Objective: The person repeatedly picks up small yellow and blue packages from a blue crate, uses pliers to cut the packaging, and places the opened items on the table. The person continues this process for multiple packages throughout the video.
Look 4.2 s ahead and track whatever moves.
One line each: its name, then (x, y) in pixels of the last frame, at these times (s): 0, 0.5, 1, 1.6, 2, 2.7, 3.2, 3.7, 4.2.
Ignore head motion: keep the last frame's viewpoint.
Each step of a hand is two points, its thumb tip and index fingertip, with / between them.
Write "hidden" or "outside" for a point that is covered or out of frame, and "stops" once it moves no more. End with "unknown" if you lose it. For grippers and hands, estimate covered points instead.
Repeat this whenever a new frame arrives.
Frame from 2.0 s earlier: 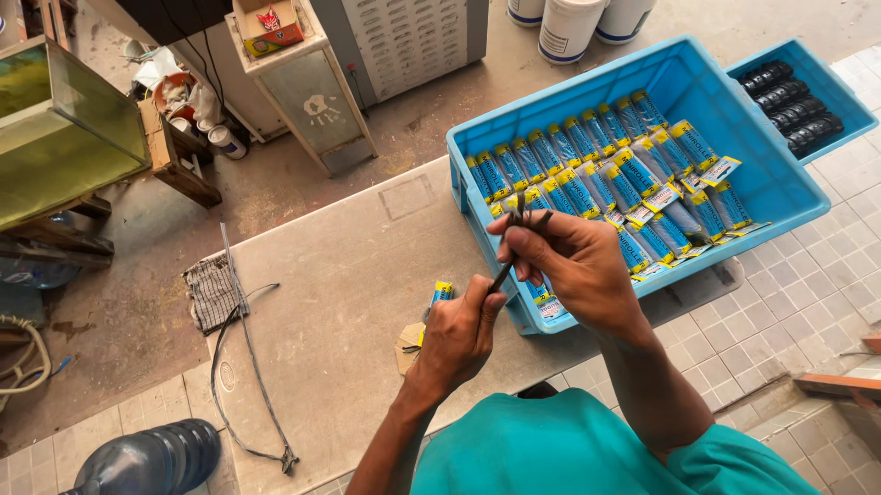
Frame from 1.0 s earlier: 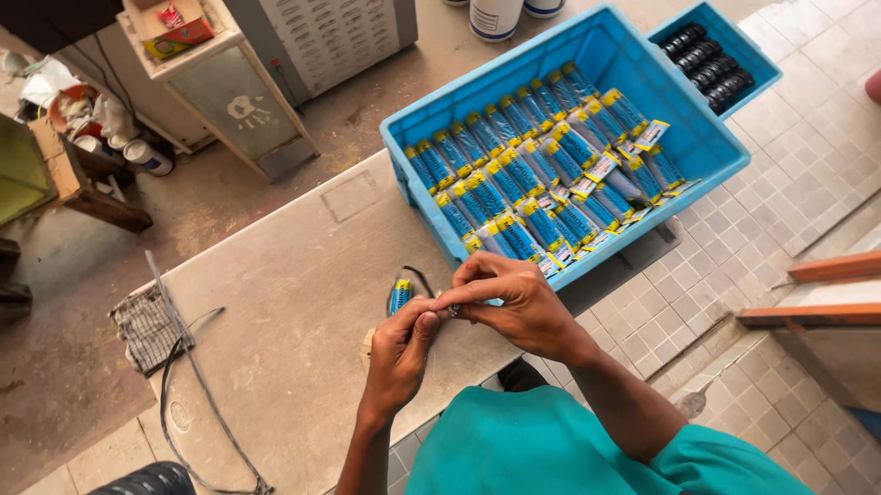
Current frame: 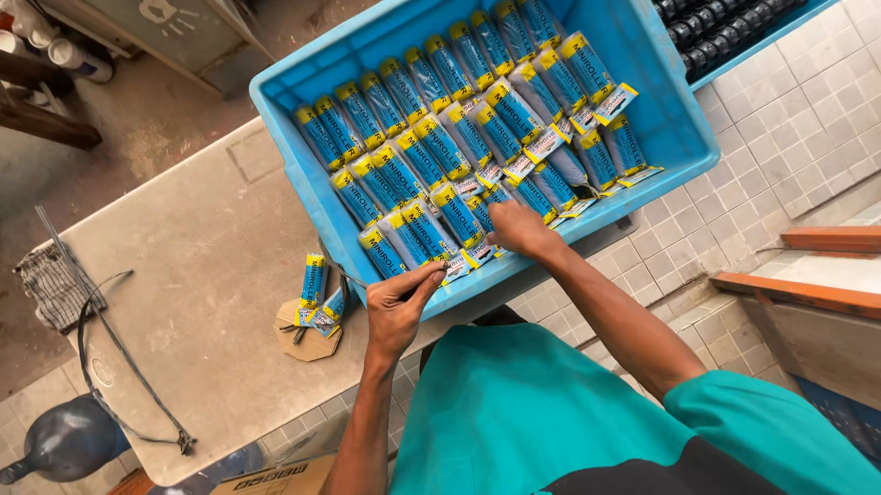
black plastic string: (346, 279) (357, 269) (273, 297) (136, 344) (148, 351) (152, 347) (139, 353) (135, 368) (207, 364)
yellow and blue roller package: (480, 210) (475, 215) (446, 176) (255, 406) (261, 412) (259, 392) (256, 409) (252, 421) (247, 413)
left hand: (444, 268)/(447, 262) (459, 238)/(463, 228) (399, 281)/(408, 271) (233, 414)/(255, 402) (208, 421)/(219, 415) (206, 399)/(202, 400) (215, 405)/(213, 412) (206, 429)/(214, 426) (233, 392)/(244, 378)
right hand: (483, 238)/(493, 219) (456, 227)/(474, 209) (429, 201)/(456, 148) (254, 354)/(235, 295) (255, 384)/(254, 372) (270, 358)/(264, 325) (257, 379)/(241, 369) (249, 402)/(234, 405) (242, 412)/(235, 419)

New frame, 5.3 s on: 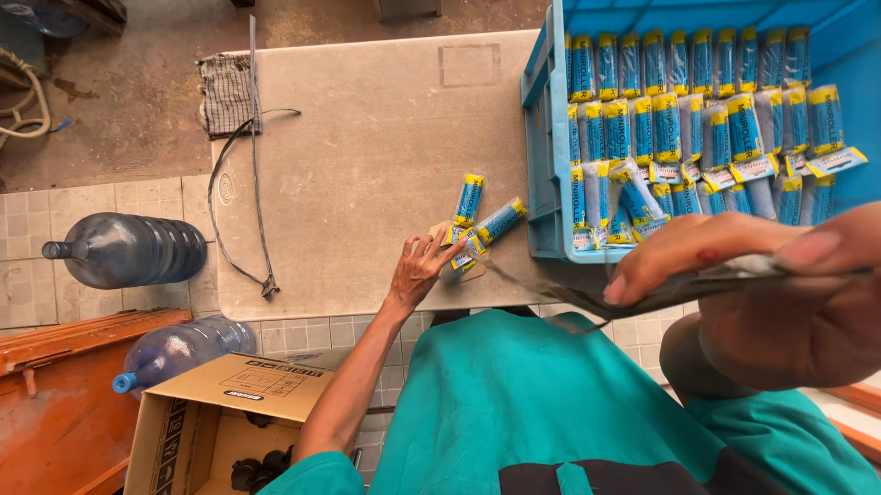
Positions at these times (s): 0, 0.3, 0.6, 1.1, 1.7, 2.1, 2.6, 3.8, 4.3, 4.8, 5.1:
black plastic string: (585, 296) (559, 282) (553, 250) (540, 231) (562, 260) (574, 266) (599, 305) (595, 184) (680, 114) (673, 136) (664, 184)
yellow and blue roller package: (465, 256) (459, 262) (461, 265) (477, 278) (480, 283) (482, 279) (478, 278) (490, 279) stops
left hand: (434, 252)/(465, 239) (441, 237)/(466, 226) (430, 238)/(452, 221) (446, 254)/(460, 237) (458, 255)/(480, 241) (455, 252)/(471, 237) (451, 247)/(467, 231) (588, 225)/(592, 154) (698, 206)/(722, 183) (723, 191)/(755, 169) (693, 200)/(721, 190)
right hand: (837, 238)/(694, 279) (798, 251)/(754, 241) (757, 207)/(736, 197) (689, 151)/(703, 159) (768, 237)/(734, 213) (801, 264)/(766, 215) (747, 281)/(694, 341) (621, 167)/(619, 154) (756, 182)/(749, 175) (777, 177)/(772, 166) (671, 188)/(689, 135)

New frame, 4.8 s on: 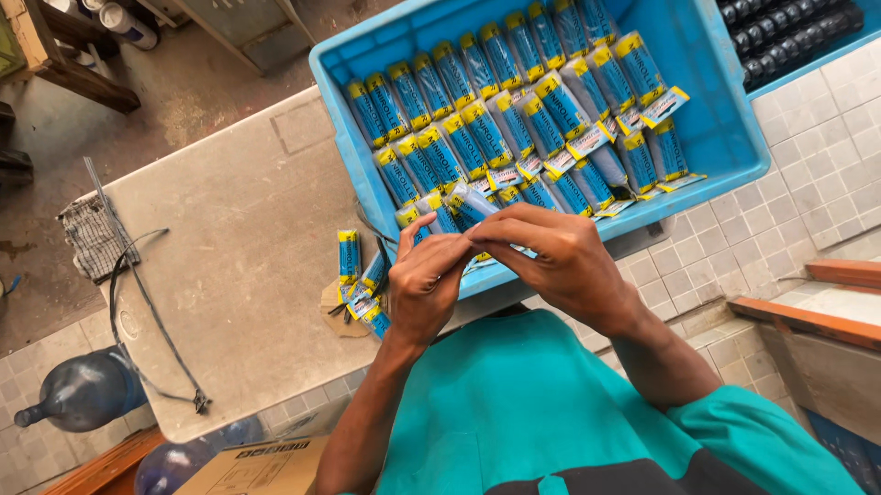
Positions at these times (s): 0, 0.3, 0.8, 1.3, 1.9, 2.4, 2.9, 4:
black plastic string: (374, 234) (424, 253) (373, 242) (318, 230) (249, 264) (237, 274) (224, 294) (210, 314)
yellow and blue roller package: (476, 208) (476, 208) (483, 196) (441, 210) (324, 365) (353, 346) (327, 353) (331, 369)
left hand: (471, 247)/(478, 226) (465, 253)/(473, 244) (438, 258)/(441, 249) (396, 299)/(404, 293) (294, 374)/(322, 375) (279, 353)/(280, 348) (281, 357)/(279, 356) (270, 392)/(291, 378)
right hand: (478, 243)/(462, 239) (475, 224)/(466, 173) (480, 219)/(503, 168) (438, 215)/(461, 168) (323, 338)/(290, 329) (343, 327)/(344, 315) (346, 317)/(343, 304) (340, 327)/(342, 312)

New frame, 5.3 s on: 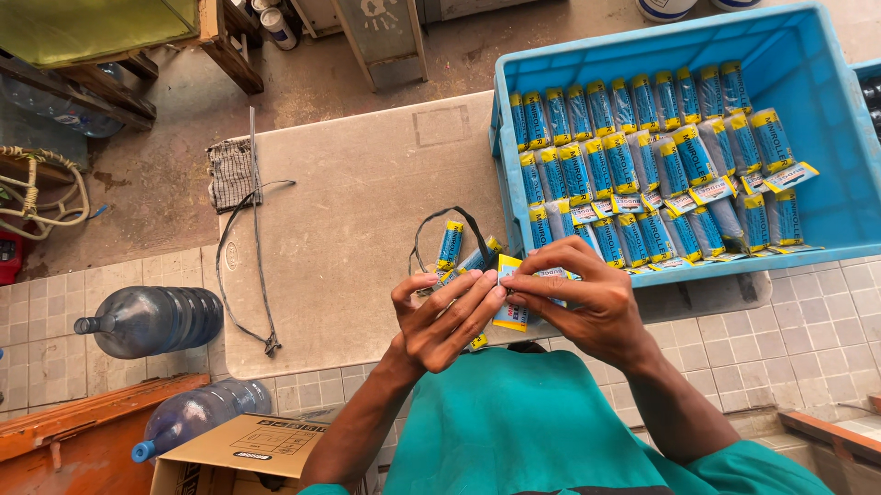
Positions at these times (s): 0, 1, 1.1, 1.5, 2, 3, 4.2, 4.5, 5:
black plastic string: (454, 209) (444, 206) (444, 204) (447, 201) (462, 199) (454, 199) (525, 266) (520, 275) (514, 272)
yellow and blue roller package: (523, 293) (505, 279) (504, 277) (471, 265) (494, 269) (494, 279) (495, 287) (498, 297) (441, 275)
left hand: (485, 295)/(508, 295) (489, 289)/(506, 283) (490, 287)/(508, 282) (494, 285)/(515, 280) (489, 281)/(508, 276) (492, 289)/(511, 279) (486, 270)/(509, 261) (489, 273)/(498, 257) (528, 274)/(484, 223)
right hand: (515, 294)/(507, 283) (510, 277)/(505, 267) (513, 273)/(506, 266) (521, 268)/(511, 265) (516, 272)/(505, 262) (548, 261)/(538, 259) (524, 260)/(524, 261) (519, 267)/(520, 269) (504, 273)/(503, 270)

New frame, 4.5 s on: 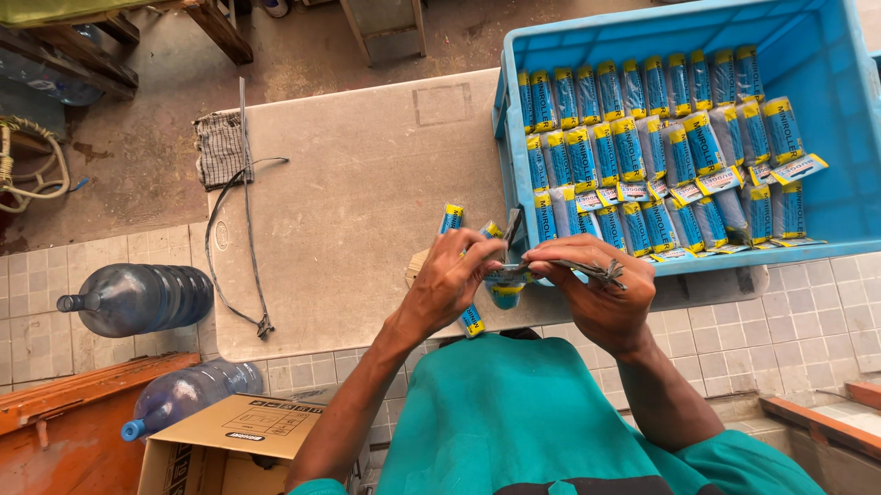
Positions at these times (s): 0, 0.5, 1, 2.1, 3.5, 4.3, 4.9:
black plastic string: (530, 264) (527, 263) (566, 264) (595, 265) (606, 308) (551, 342) (501, 288)
yellow and blue roller package: (504, 286) (446, 262) (508, 272) (443, 275) (395, 282) stops
left hand: (494, 261)/(504, 244) (536, 263)/(492, 208) (553, 292)/(538, 239) (466, 291)/(474, 243) (424, 281)/(439, 256) (439, 283)/(443, 257) (440, 287)/(440, 253)
right hand: (533, 257)/(534, 259) (517, 263)/(516, 260) (545, 260)/(545, 260) (664, 230)/(667, 219) (739, 360)/(725, 311) (625, 387)/(605, 390) (550, 345)/(539, 328)

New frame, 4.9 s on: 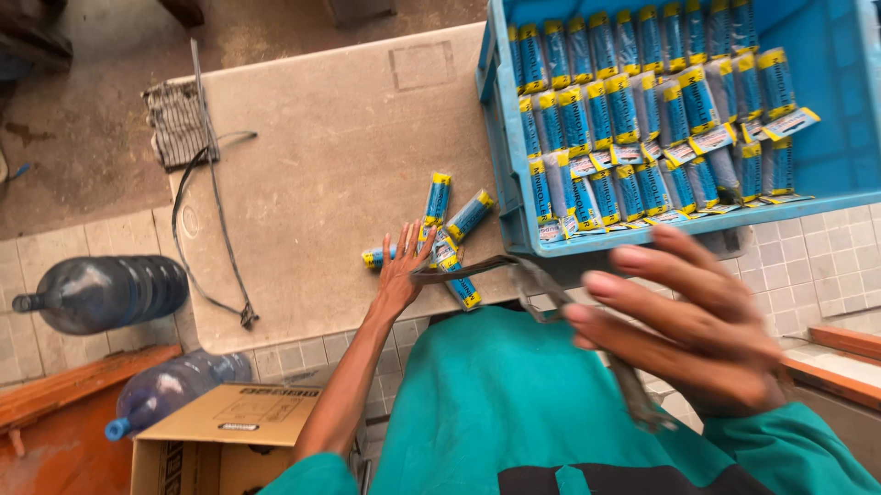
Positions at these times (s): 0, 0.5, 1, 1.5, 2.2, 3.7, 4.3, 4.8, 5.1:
black plastic string: (530, 271) (421, 251) (476, 252) (627, 243) (477, 268) (383, 303) (351, 320) (360, 315) (366, 317)
yellow and blue roller package: (562, 187) (562, 187) (562, 187) (562, 187) (562, 187) (580, 238) (537, 254) (556, 263) (555, 258)
left hand: (435, 265)/(434, 230) (524, 305)/(558, 277) (657, 282)/(675, 256) (765, 219)/(790, 201) (621, 196)/(634, 188) (532, 218)/(541, 211) (477, 238)/(487, 232) (484, 245)/(500, 245) (490, 247)/(507, 246)
right hand: (586, 329)/(578, 314) (533, 306)/(537, 288) (662, 268)/(659, 262) (804, 224)/(788, 207) (624, 193)/(610, 171) (580, 214)/(587, 198) (517, 220)/(505, 189) (534, 224)/(520, 208) (548, 217)/(529, 233)

